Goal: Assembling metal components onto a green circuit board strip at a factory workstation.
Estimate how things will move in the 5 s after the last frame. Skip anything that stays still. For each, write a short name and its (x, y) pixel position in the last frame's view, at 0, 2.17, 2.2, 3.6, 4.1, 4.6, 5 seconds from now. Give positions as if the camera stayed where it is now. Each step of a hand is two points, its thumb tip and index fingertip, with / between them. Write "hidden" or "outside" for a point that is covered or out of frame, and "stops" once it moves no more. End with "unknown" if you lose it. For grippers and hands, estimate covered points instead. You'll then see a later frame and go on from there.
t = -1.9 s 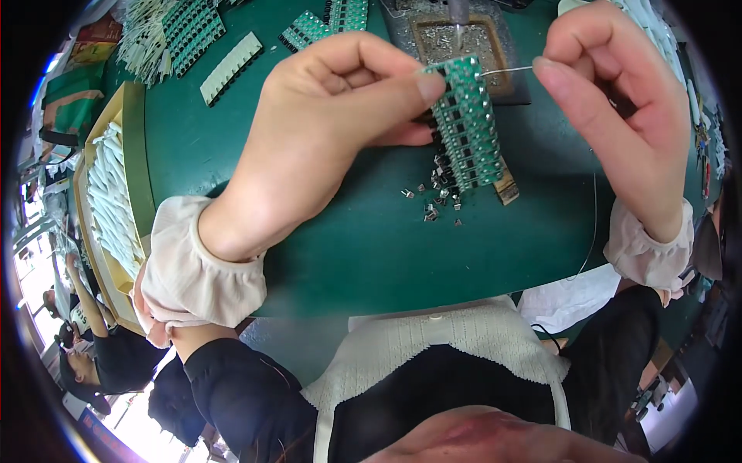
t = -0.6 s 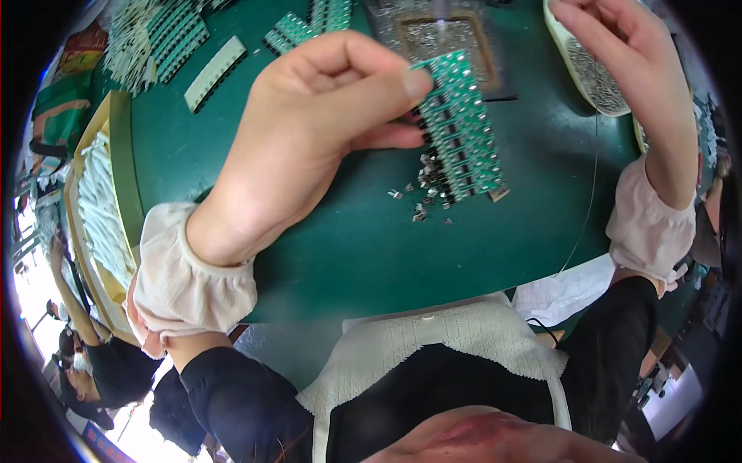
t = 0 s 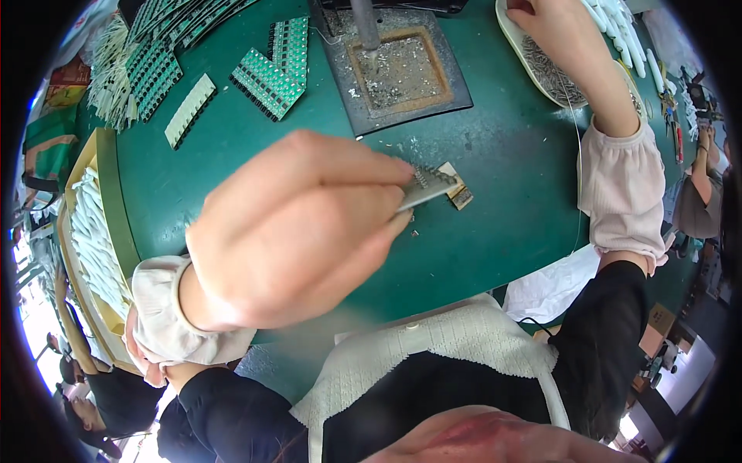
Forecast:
green circuit board strip: (424, 186) (399, 131) (398, 130) (391, 172) (258, 169) (181, 174) (181, 174)
green circuit board strip: (190, 111) (190, 111) (190, 111) (190, 111) (190, 111) (164, 126) (128, 92)
thin solder wire: (576, 125) (518, 174) (518, 174) (508, 171) (501, 181) (497, 195) (488, 179)
left hand: (367, 203)/(384, 192) (342, 91)/(349, 84) (341, 88)/(349, 81) (371, 142)/(364, 130) (185, 166)/(181, 160) (202, 121)/(182, 113) (165, 96)/(151, 96)
right hand: (517, 14)/(522, 10) (444, 70)/(449, 64) (445, 67)/(449, 62) (456, 74)/(468, 71) (462, 147)/(473, 140) (444, 159)/(456, 153) (444, 153)/(446, 142)

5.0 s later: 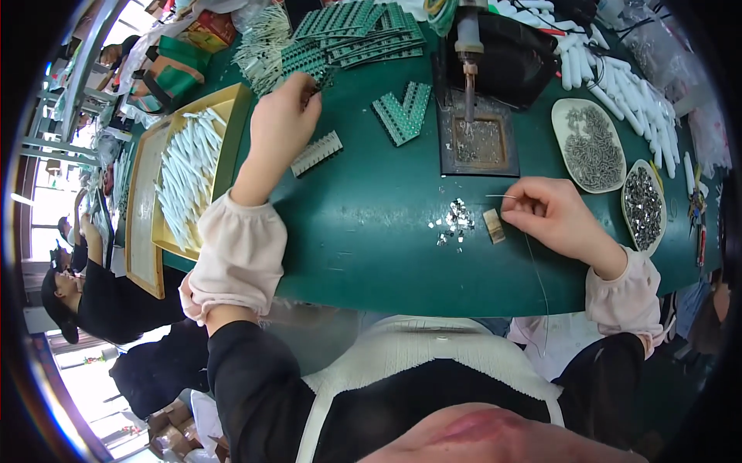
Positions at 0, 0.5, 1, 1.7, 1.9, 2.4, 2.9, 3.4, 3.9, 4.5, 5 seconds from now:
green circuit board strip: (311, 79) (461, 207) (426, 146) (440, 140) (444, 147) (454, 167) (457, 166) (453, 158) (445, 141) (464, 156) (462, 151)
thin solder wire: (530, 247) (530, 277) (527, 257) (512, 246) (521, 238) (512, 232) (527, 250) (523, 206) (540, 240) (533, 252) (531, 243)
small tan rectangular block: (494, 226) (483, 224) (439, 163) (456, 158) (457, 166) (464, 190) (475, 182) (476, 175) (491, 175) (488, 179) (485, 185)
left hand: (318, 94)/(307, 88) (466, 209)/(456, 204) (432, 155)/(420, 146) (447, 147)/(439, 137) (453, 156)/(439, 148) (452, 183)/(450, 167) (459, 173)/(466, 159) (457, 166)/(467, 150) (455, 155)/(457, 145) (466, 186)/(473, 165) (464, 182)/(470, 162)
right hand: (505, 219)/(508, 212) (487, 246)/(481, 206) (495, 211)/(492, 197) (493, 213)/(487, 202) (499, 204)/(494, 192) (498, 191)/(492, 183) (485, 193)/(487, 181) (489, 192)/(493, 164) (515, 190)/(508, 166) (499, 203)/(488, 177) (497, 202)/(488, 171)

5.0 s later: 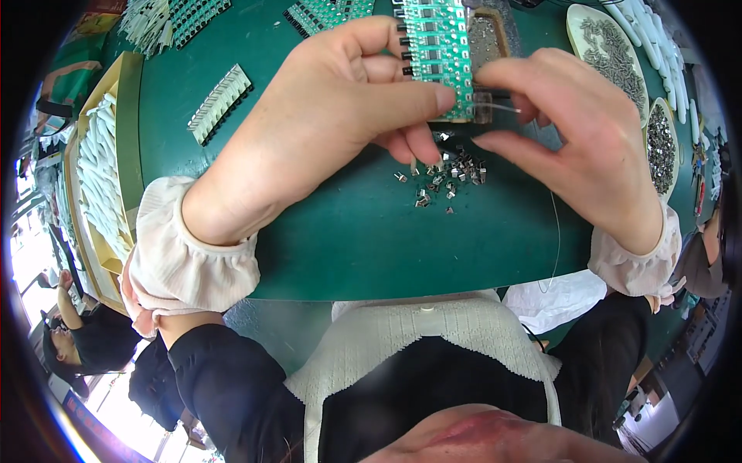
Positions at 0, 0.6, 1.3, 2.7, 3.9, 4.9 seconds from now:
green circuit board strip: (437, 53) (434, 19) (448, 12) (440, 30) (444, 64) (453, 54)
thin solder wire: (553, 200) (559, 179) (555, 162) (547, 209) (534, 185) (551, 182)
small tan rectangular block: (479, 106) (480, 58) (484, 27) (470, 33) (483, 110) (499, 99)
left hand: (446, 103)/(450, 70) (430, 49)/(416, 29) (442, 17)/outside (422, 28)/outside (441, 114)/(447, 76) (456, 106)/(454, 62)
right hand: (495, 129)/(485, 86) (522, 76)/(525, 56) (528, 70)/(544, 61) (515, 154)/(508, 136) (513, 117)/(506, 96) (515, 121)/(500, 80)

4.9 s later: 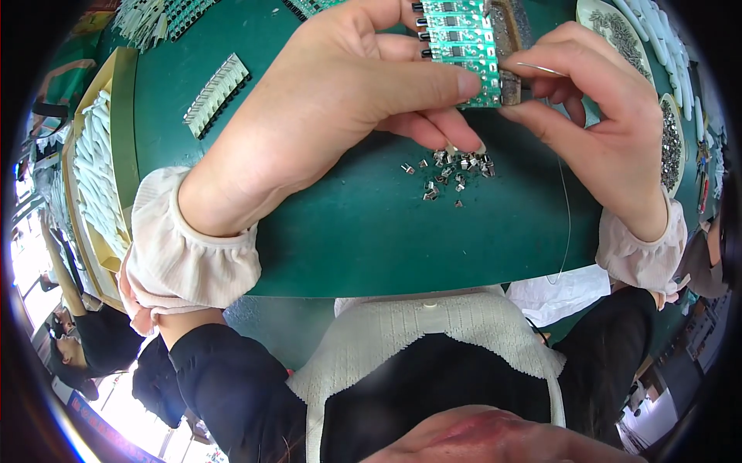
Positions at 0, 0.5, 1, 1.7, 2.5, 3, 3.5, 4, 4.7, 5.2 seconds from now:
green circuit board strip: (460, 41) (459, 13) (481, 17) (480, 24) (433, 22) (444, 49) (442, 49) (446, 52) (458, 82) (438, 46)
thin solder wire: (562, 174) (567, 171) (550, 154) (561, 161) (542, 209) (535, 176) (552, 177) (555, 199) (555, 205) (552, 213)
small tan rectangular block: (509, 88) (503, 48) (511, 28) (511, 36) (496, 68) (488, 84) (493, 93) (491, 96) (499, 140) (489, 92)
left hand: (466, 94)/(460, 49) (472, 37)/outside (476, 10)/outside (478, 26)/outside (419, 15)/outside (434, 74)/(442, 55) (446, 71)/(451, 48) (450, 73)/(456, 61) (462, 101)/(477, 86) (448, 63)/(446, 52)
right hand: (524, 111)/(510, 67) (523, 76)/(526, 41) (528, 37)/(542, 27) (539, 41)/(551, 28) (489, 142)/(484, 126) (520, 99)/(511, 78) (507, 85)/(522, 66) (512, 118)/(509, 103) (521, 126)/(517, 112) (513, 157)/(504, 138)

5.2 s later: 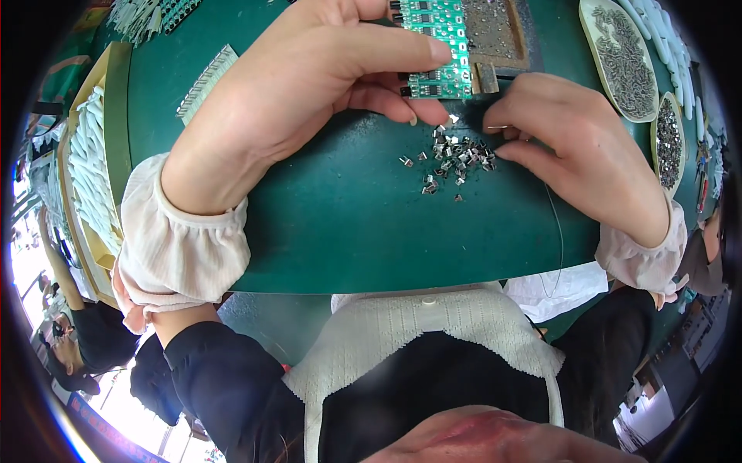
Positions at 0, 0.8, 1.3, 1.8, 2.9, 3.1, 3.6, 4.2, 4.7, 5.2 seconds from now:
green circuit board strip: (435, 32) (422, 28) (437, 39) (436, 42) (445, 48) (436, 40) (442, 45) (423, 17) outside outside
thin solder wire: (551, 199) (547, 167) (550, 161) (548, 162) (562, 177) (561, 176) (561, 181) (547, 163) (574, 150) (561, 140)
small tan rectangular block: (486, 78) (472, 73) (481, 89) (484, 91) (489, 91) (489, 86) (490, 90) (476, 53) (501, 23) (507, 8)
left hand: (444, 48)/(442, 40) (442, 51)/(440, 31) (453, 65)/(457, 43) (452, 67)/(454, 47) (456, 72)/(459, 47) (449, 52)/(454, 38) (451, 64)/(456, 46) (433, 103)/(496, 33) outside outside
right hand: (511, 144)/(501, 124) (522, 85)/(509, 71) (501, 91)/(494, 72) (511, 86)/(511, 69) (507, 104)/(492, 63) (509, 106)/(494, 65) (505, 109)/(488, 67) (506, 95)/(487, 39) (529, 17)/(541, 15) (519, 7)/outside

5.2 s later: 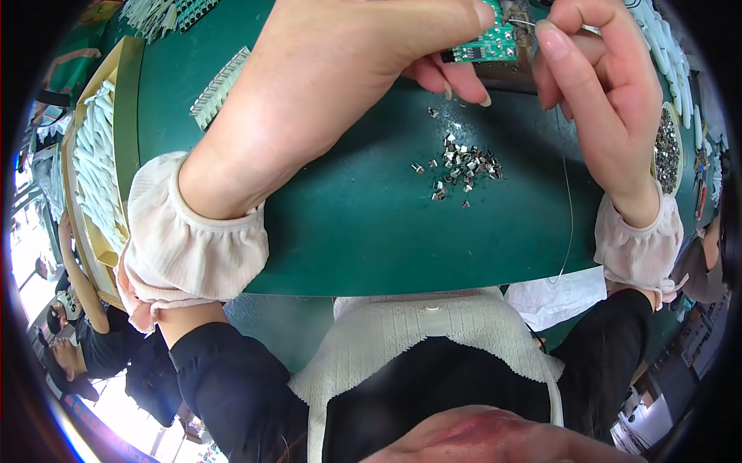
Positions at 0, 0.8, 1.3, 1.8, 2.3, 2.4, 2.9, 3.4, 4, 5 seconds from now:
green circuit board strip: (489, 19) (476, 25) (439, 16) (438, 18) (434, 25) (435, 32) (436, 40) (454, 69) (448, 64) (451, 36)
thin solder wire: (565, 160) (562, 212) (556, 191) (563, 214) (555, 211) (553, 212) (563, 212) (536, 176) (552, 172) (575, 179)
small tan rectangular block: (523, 35) (515, 50) (471, 21) (481, 41) (477, 59) (477, 67) (474, 72) (480, 82) (487, 95) (494, 58)
left hand: (493, 12)/outside (496, 31)/outside (432, 10)/outside (445, 32)/outside (444, 44)/(445, 6) (436, 43)/(442, 15) (433, 51)/(435, 37) (458, 81)/(465, 57) (452, 71)/(459, 54) (454, 47)/(447, 4)
right hand: (534, 34)/(546, 26) (518, 157)/(523, 140) (517, 124)/(515, 105) (502, 151)/(497, 131) (500, 150)/(499, 134) (498, 148)/(498, 131) (504, 147)/(502, 130) (503, 107)/(494, 87) (503, 104)/(497, 83) (535, 90)/(536, 73)

